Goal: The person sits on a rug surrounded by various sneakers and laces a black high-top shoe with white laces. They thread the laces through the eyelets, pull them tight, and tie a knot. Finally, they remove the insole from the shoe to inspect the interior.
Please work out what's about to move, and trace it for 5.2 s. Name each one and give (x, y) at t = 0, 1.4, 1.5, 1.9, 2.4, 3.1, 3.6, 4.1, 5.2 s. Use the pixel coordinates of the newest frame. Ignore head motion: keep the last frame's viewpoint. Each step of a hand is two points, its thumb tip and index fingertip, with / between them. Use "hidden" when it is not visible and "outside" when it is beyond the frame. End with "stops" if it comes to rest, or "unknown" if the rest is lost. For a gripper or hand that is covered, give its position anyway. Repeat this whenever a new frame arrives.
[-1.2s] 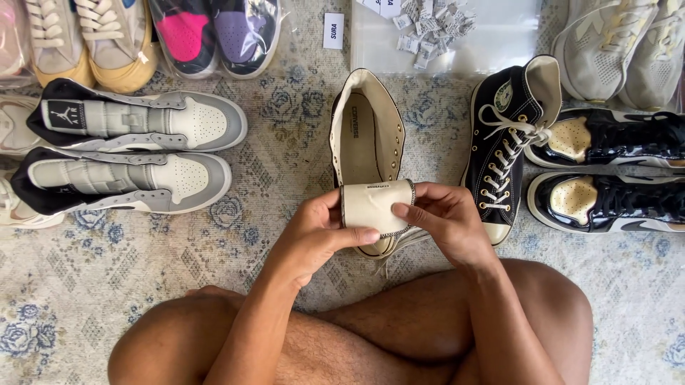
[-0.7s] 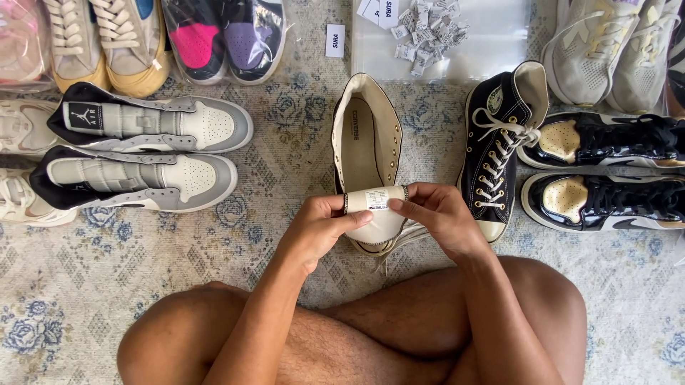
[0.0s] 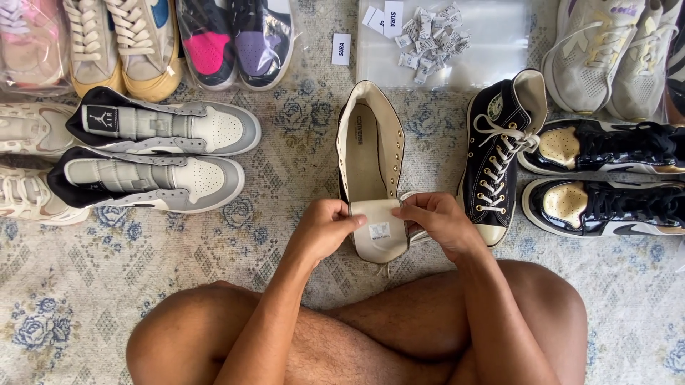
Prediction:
unlaced black high-top sneaker with cream lining: (371, 173) (370, 184) (370, 186) (358, 176) (363, 178) (379, 208) (373, 209) (373, 203) (371, 212)
left hand: (359, 222)/(353, 226) (337, 184)/(333, 194) (340, 193)/(337, 206) (365, 219)/(358, 203) (398, 260)/(409, 264) (350, 229)/(334, 239) (357, 161)/(354, 158) (353, 140)/(357, 145) (355, 157)/(358, 152)
right hand: (397, 210)/(399, 217) (401, 196)/(401, 197) (405, 185)/(405, 187) (364, 137)/(372, 140) (405, 169)/(427, 169) (397, 218)/(412, 232) (395, 158)/(398, 158) (397, 143)/(397, 143) (391, 150)/(389, 156)

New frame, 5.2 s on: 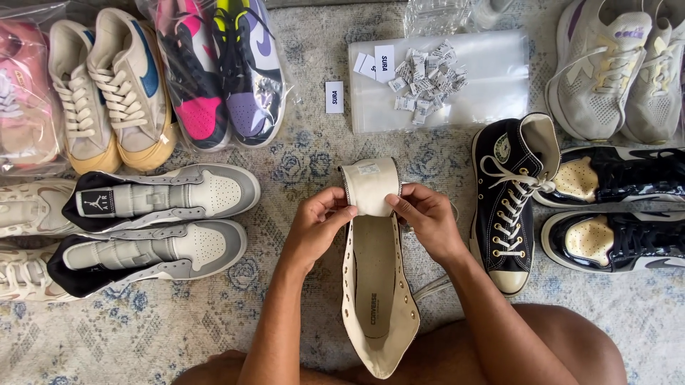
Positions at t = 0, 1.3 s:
left hand: (356, 209)/(358, 202) (360, 221)/(355, 225)
right hand: (393, 197)/(392, 203) (398, 209)/(401, 217)

